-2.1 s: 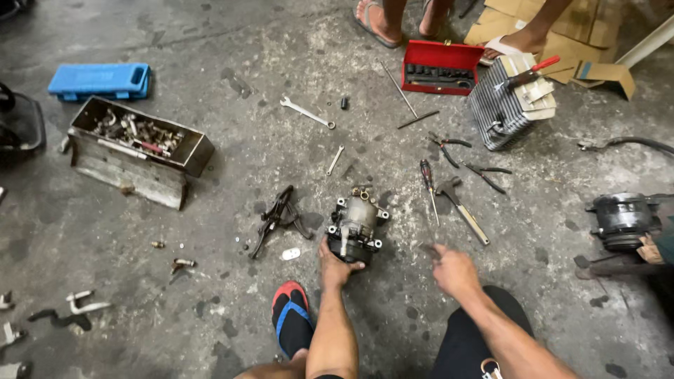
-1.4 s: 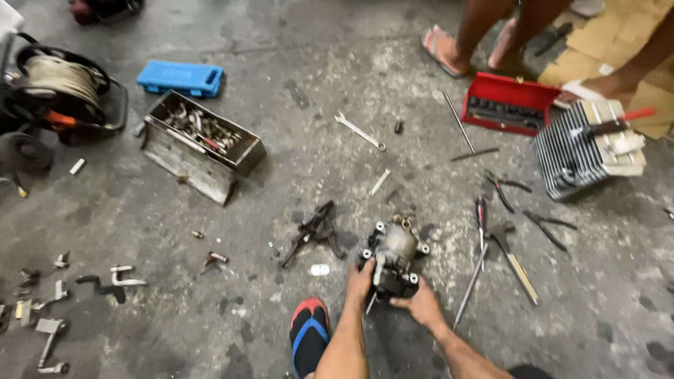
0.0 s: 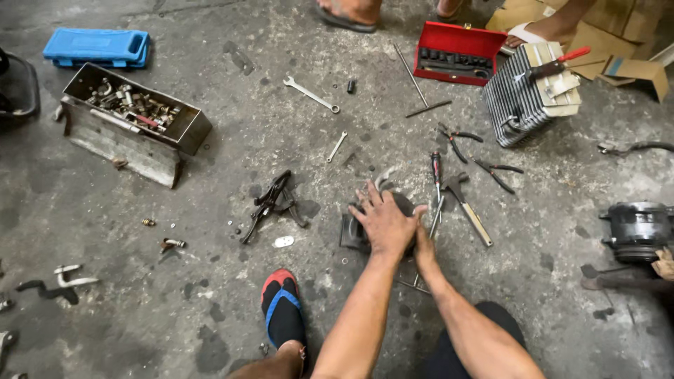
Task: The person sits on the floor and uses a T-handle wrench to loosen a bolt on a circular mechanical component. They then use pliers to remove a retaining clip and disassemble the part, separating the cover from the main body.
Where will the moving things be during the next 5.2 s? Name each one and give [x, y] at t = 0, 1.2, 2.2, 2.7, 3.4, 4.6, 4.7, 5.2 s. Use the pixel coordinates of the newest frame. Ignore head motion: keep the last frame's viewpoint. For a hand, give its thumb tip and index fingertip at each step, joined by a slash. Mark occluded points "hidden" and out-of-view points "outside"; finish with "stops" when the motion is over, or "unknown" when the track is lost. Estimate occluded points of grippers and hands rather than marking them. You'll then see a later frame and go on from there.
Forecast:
metal AC compressor with round pulley: [379, 223] [390, 245] [390, 242] [385, 247] [390, 250] stops
long T-handle socket wrench: [428, 247] [519, 288] [493, 306] [477, 294] [474, 302] [473, 290] [477, 286] [476, 292]
left hand: [416, 211]/[385, 193] [414, 234]/[397, 222] [425, 261]/[401, 222] [422, 261]/[402, 226] [420, 268]/[402, 226] [420, 267]/[379, 240] [420, 266]/[376, 245] [416, 272]/[402, 236]
right hand: [420, 224]/[410, 221] [555, 324]/[557, 301] [526, 321]/[519, 299] [601, 339]/[547, 293] [569, 341]/[537, 298] [543, 320]/[568, 302] [548, 304]/[568, 299] [597, 347]/[532, 304]

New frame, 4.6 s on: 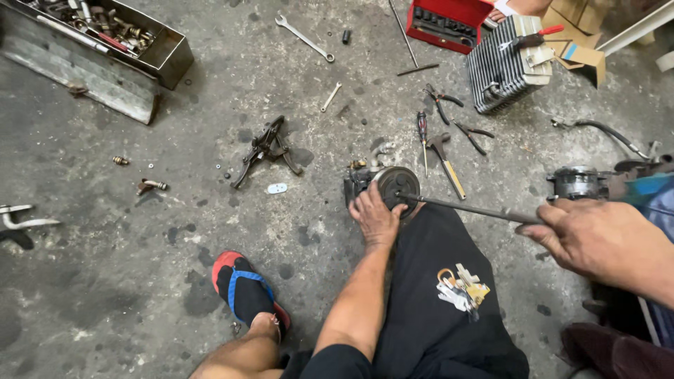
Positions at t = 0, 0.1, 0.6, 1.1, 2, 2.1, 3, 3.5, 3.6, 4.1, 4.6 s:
left hand: [407, 206]/[371, 180] [408, 205]/[366, 184] [403, 211]/[394, 176] stops
right hand: [535, 234]/[552, 222] [538, 222]/[548, 221] [573, 253]/[532, 218] [548, 208]/[560, 229] [563, 221]/[542, 201] [571, 238]/[536, 222] [577, 233]/[530, 231] [551, 228]/[562, 226] [554, 233]/[569, 222] [591, 246]/[543, 226] [539, 251]/[544, 206]

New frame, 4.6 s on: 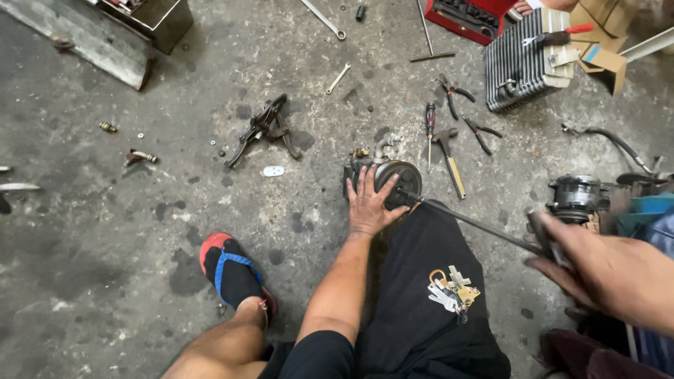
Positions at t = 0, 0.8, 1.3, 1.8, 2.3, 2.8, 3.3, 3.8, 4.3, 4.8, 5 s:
long T-handle socket wrench: [487, 227] [475, 215] [480, 218] [480, 209] [487, 214] [479, 214] [482, 216] [486, 219] [486, 214] [481, 226] [480, 226]
left hand: [405, 210]/[397, 173] [404, 207]/[390, 174] [407, 205]/[365, 178] [402, 198]/[362, 183] [400, 198]/[395, 168] [400, 201]/[392, 169] [399, 212]/[395, 168] [402, 211]/[396, 173] [403, 210]/[396, 172] [403, 211]/[393, 175] [401, 213]/[392, 177]
right hand: [539, 268]/[550, 223] [572, 274]/[545, 241] [554, 285]/[530, 230] [540, 267]/[543, 221] [573, 220]/[585, 206] [537, 238]/[543, 225] [584, 262]/[542, 251] [552, 226]/[554, 230] [584, 260]/[540, 241] [561, 245]/[564, 209] [577, 277]/[530, 265]

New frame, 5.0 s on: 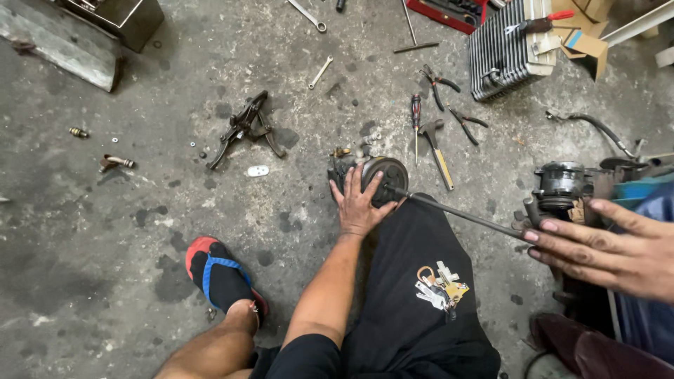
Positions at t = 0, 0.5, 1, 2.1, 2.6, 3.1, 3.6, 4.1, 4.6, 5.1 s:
long T-handle socket wrench: [472, 219] [472, 224] [474, 230] [472, 221] [476, 219] [468, 216] [435, 225] [468, 218] [486, 210] [459, 212]
left hand: [393, 208]/[381, 173] [393, 209]/[381, 173] [391, 210]/[380, 174] [369, 201]/[355, 178] [369, 174]/[370, 161] [371, 165]/[367, 154] [374, 164]/[373, 155] [381, 153]/[379, 147] [407, 179]/[412, 163] [392, 203]/[402, 179]
right hand: [571, 264]/[524, 255] [568, 265]/[533, 242] [528, 253]/[516, 243] [505, 280]/[510, 228] [514, 251]/[514, 214] [518, 252]/[523, 211] [505, 286]/[478, 277] [523, 234]/[539, 179] [529, 214]/[509, 211] [497, 267]/[469, 236]

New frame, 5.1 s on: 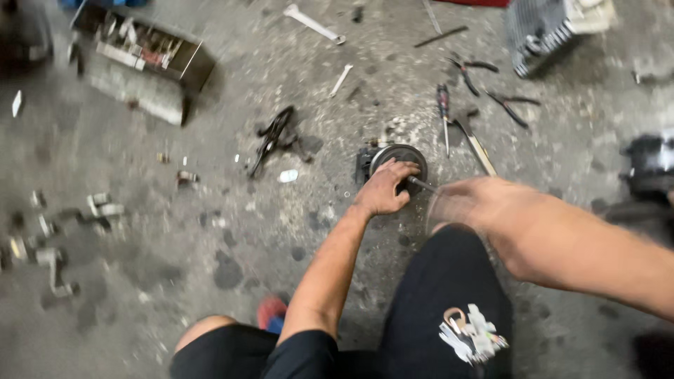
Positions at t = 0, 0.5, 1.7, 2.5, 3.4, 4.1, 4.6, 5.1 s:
metal AC compressor with round pulley: [391, 168] [399, 177] [378, 178] [380, 173] [378, 173] [384, 174] stops
long T-handle socket wrench: [434, 192] [475, 223] [458, 211] [471, 207] [473, 199] [487, 204] [479, 195] [479, 204]
left hand: [407, 195]/[417, 170] [418, 186]/[427, 175] [419, 193]/[421, 179] [418, 184]/[422, 176] [422, 186]/[425, 170] [428, 192]/[424, 176] [420, 182]/[425, 170] [426, 187]/[426, 172]
right hand: [483, 250]/[442, 215] [558, 269]/[545, 225] [527, 226]/[537, 176] [540, 228]/[542, 184] [526, 214]/[517, 171] [487, 246]/[514, 200] [451, 190]/[456, 174] [455, 191]/[466, 166]

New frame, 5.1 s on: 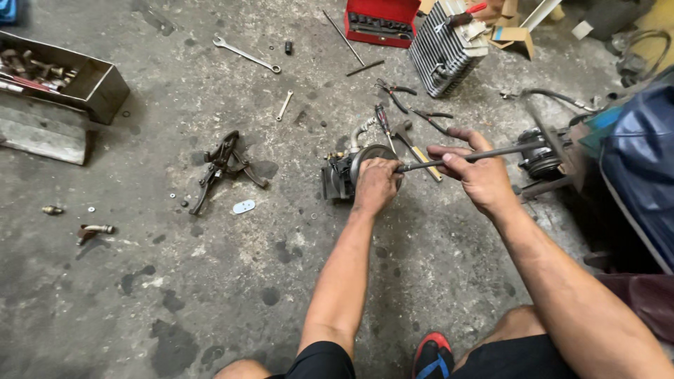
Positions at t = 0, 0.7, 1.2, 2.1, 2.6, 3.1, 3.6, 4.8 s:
long T-handle socket wrench: [476, 156] [469, 157] [473, 160] [479, 150] [497, 166] [426, 246] stops
long steel bolt: hidden hidden hidden hidden [398, 179] [392, 177] hidden [387, 240]
left hand: [404, 175]/[401, 161] [401, 178]/[390, 159] [408, 176]/[403, 150] [380, 180]/[389, 160] [382, 175]/[382, 165] [386, 174]/[382, 167] [364, 147]/[367, 137] [350, 154]/[355, 146]
right hand: [448, 154]/[448, 134] [438, 159]/[441, 147] [431, 166]/[433, 149] [458, 154]/[463, 143] [473, 180]/[469, 181] [392, 195]/[395, 170] [414, 221]/[415, 213] [363, 180]/[393, 155]

